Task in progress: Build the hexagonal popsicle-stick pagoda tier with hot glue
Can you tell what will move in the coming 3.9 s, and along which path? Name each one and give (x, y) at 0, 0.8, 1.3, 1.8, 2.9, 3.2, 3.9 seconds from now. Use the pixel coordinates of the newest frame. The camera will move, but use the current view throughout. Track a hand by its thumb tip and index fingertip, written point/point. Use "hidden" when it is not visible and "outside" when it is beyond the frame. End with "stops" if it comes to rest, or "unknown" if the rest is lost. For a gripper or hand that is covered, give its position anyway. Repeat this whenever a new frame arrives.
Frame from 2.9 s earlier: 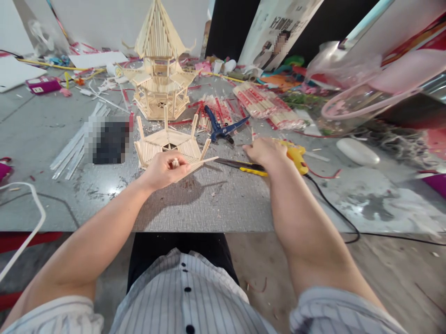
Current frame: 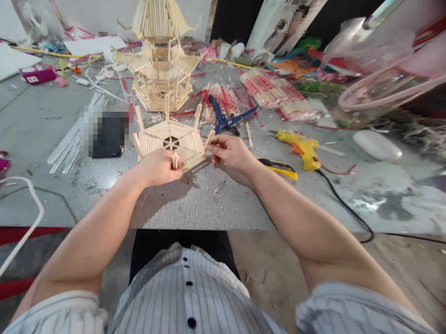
hexagonal wooden pagoda tier with posts: (171, 142) (178, 143) stops
thin wooden stick: (194, 161) (188, 167) (189, 166) (189, 166) (185, 168) stops
left hand: (178, 171)/(172, 175) (173, 170)/(170, 171) (176, 165)/(170, 166) (177, 165)/(169, 167) (168, 168)/(171, 163) (172, 168)/(172, 166) (173, 168)/(171, 166)
right hand: (202, 148)/(205, 149) (204, 165)/(204, 162) (201, 165)/(203, 163) (208, 160)/(204, 150) (197, 166)/(204, 164) stops

